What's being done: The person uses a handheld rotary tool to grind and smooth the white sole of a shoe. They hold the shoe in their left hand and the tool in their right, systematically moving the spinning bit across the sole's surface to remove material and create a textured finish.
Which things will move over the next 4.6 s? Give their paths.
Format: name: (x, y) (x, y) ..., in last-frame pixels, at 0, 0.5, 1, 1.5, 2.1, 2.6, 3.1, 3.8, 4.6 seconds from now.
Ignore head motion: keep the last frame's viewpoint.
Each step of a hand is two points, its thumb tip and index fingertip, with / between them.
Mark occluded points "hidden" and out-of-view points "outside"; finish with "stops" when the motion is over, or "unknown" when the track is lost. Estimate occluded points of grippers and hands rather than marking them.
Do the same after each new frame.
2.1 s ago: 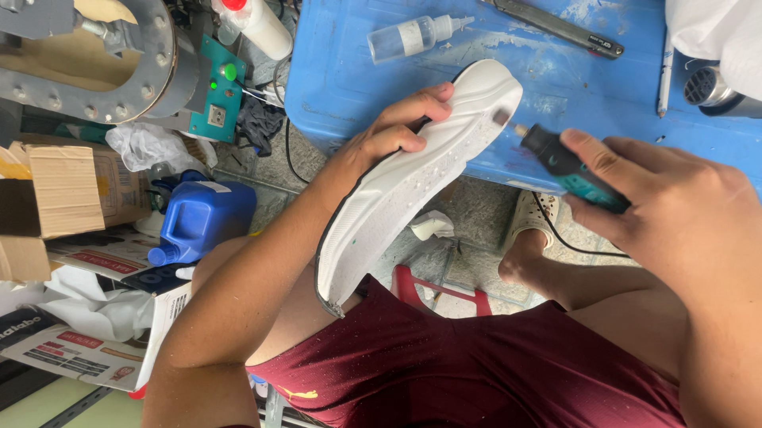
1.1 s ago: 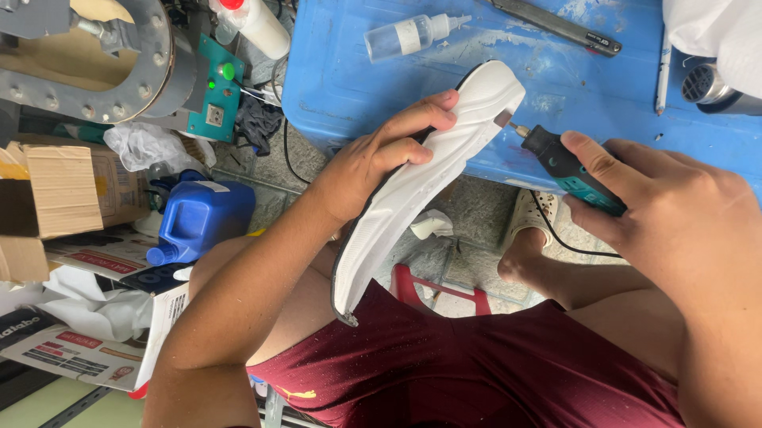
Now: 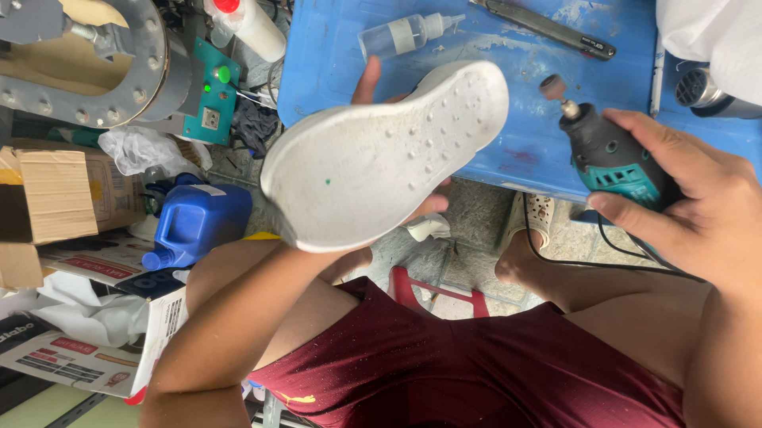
white shoe sole: (387, 160) (406, 148) (424, 156) (418, 154) (418, 150) (420, 146) (419, 145) (419, 142) (412, 141)
teal and black rotary tool: (619, 169) (608, 169) (568, 176) (567, 181) (545, 197) (540, 202) (535, 202) (543, 192) (532, 213)
left hand: (428, 232)/(384, 78) (287, 153)/(395, 102) (350, 197)/(417, 115) (342, 192)/(415, 112) (352, 189)/(413, 106) (347, 185)/(410, 103) (337, 181)/(412, 99) (333, 177)/(410, 97) (323, 156)/(403, 100)
right hand: (593, 199)/(618, 118) (578, 190)/(616, 124) (544, 200)/(569, 134) (540, 204)/(568, 141) (522, 218)/(542, 153) (518, 226)/(536, 160) (512, 229)/(532, 161) (521, 216)/(546, 150) (510, 259)/(521, 179)

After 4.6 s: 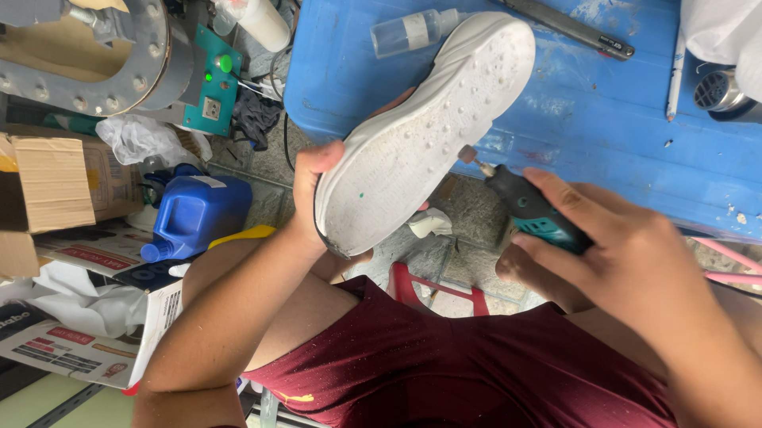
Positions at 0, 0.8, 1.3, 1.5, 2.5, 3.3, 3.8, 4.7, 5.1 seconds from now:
white shoe sole: (423, 137) (463, 87) (469, 89) (469, 89) (456, 87) (461, 106) (353, 108) (408, 166) (410, 168)
teal and black rotary tool: (543, 214) (552, 216) (543, 200) (540, 201) (504, 245) (508, 246) (600, 206) (575, 171) (570, 170)
left hand: (332, 150)/(414, 94) (392, 196)/(405, 73) (427, 161)/(417, 79) (434, 164)/(421, 80) (364, 121)/(408, 62) (394, 105)/(443, 111) (404, 181)/(385, 73) (427, 180)/(423, 123) (431, 176)/(428, 126)
right hand: (519, 260)/(533, 179) (533, 243)/(542, 176) (524, 221)/(533, 158) (522, 219)/(531, 157) (495, 271)/(479, 204) (497, 277)/(478, 216) (577, 231)/(595, 159) (554, 191)/(576, 130) (549, 193)/(571, 132)

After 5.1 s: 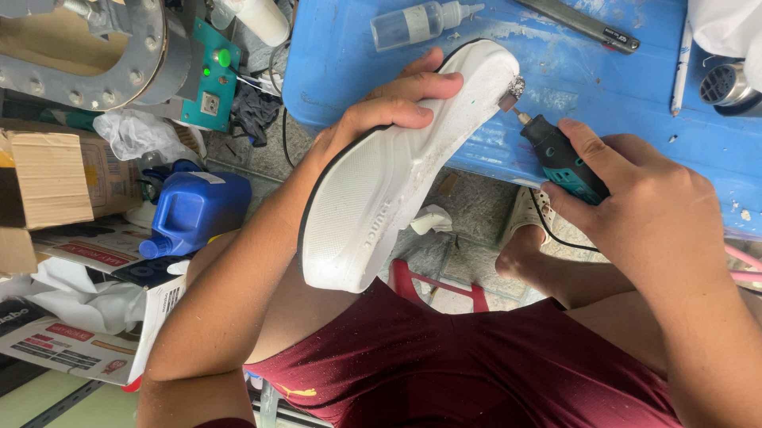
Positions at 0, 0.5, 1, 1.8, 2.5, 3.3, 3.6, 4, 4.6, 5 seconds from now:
white shoe sole: (407, 163) (402, 160) (392, 154) (392, 154) (400, 158) (400, 156) (399, 156) stops
teal and black rotary tool: (569, 164) (567, 165) (556, 178) (552, 183) (541, 200) (556, 181) (543, 198) (540, 204) (539, 200) (544, 205)
left hand: (429, 170)/(424, 119) (425, 182)/(414, 118) (411, 174)/(404, 104) (418, 177)/(402, 107) (412, 183)/(408, 118) (415, 177)/(405, 114) (412, 181)/(403, 117) (426, 189)/(401, 115) (417, 190)/(403, 123) (406, 187)/(396, 119)
right hand: (548, 187)/(570, 125) (547, 188)/(570, 126) (537, 200)/(553, 137) (535, 210)/(548, 147) (525, 226)/(535, 160) (537, 206)/(554, 140) (525, 221)/(533, 157) (521, 238)/(528, 168) (517, 239)/(531, 165) (528, 235)/(536, 167)

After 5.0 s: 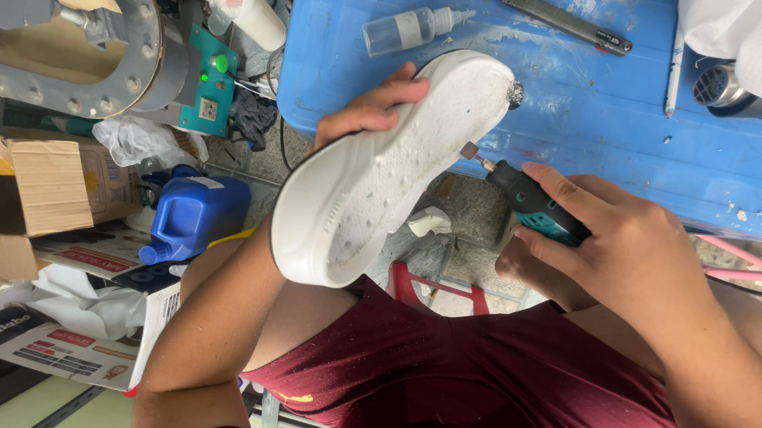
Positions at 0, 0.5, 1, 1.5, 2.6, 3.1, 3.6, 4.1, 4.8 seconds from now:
white shoe sole: (393, 166) (352, 118) (472, 148) (506, 117) (506, 117) (506, 117) (532, 165) (748, 287) outside
teal and black rotary tool: (542, 208) (687, 175) (745, 213) (716, 252) (480, 231) (679, 166) outside hidden hidden
left hand: (403, 192)/(392, 125) (422, 160)/(341, 44) (447, 263)/(366, 179) (541, 312)/(528, 271) (514, 321)/(473, 247) (498, 236)/(432, 153) (508, 252)/(437, 120) outside/(611, 254) (314, 175)/(298, 180)
right hand: (526, 238)/(532, 171) (646, 177)/(688, 117) (737, 158)/(714, 110) (650, 163)/(646, 104) (432, 257)/(444, 173) (578, 174)/(662, 86) (678, 129)/outside unknown

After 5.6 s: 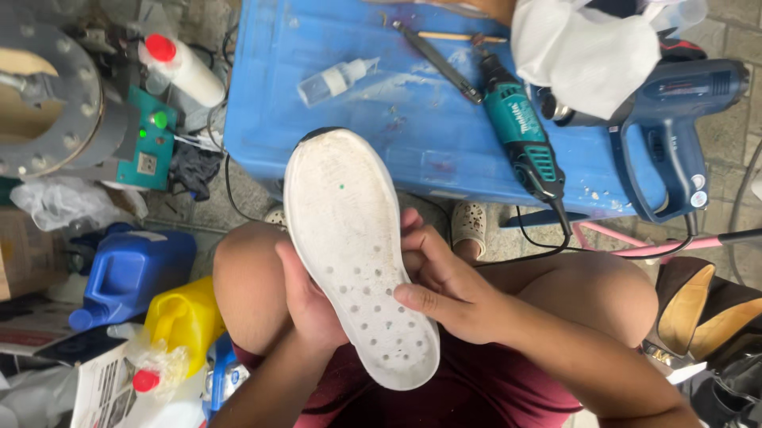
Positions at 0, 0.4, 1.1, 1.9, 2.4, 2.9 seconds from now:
white shoe sole: (357, 256) (373, 186) (389, 197) (394, 224) (453, 213) (456, 211)
white cloth: (589, 53) (598, 39) (639, 84) (555, 278) (456, 341) hidden
left hand: (274, 246)/(366, 200) (298, 165)/(387, 140) (357, 172)/(400, 159) (347, 184)/(413, 175) (373, 174)/(418, 157) (337, 177)/(390, 159)
right hand: (399, 292)/(389, 260) (602, 70)/(629, 27) (620, 30)/outside (670, 253)/(614, 242) (505, 298)/(469, 248) (468, 300)/(491, 226)

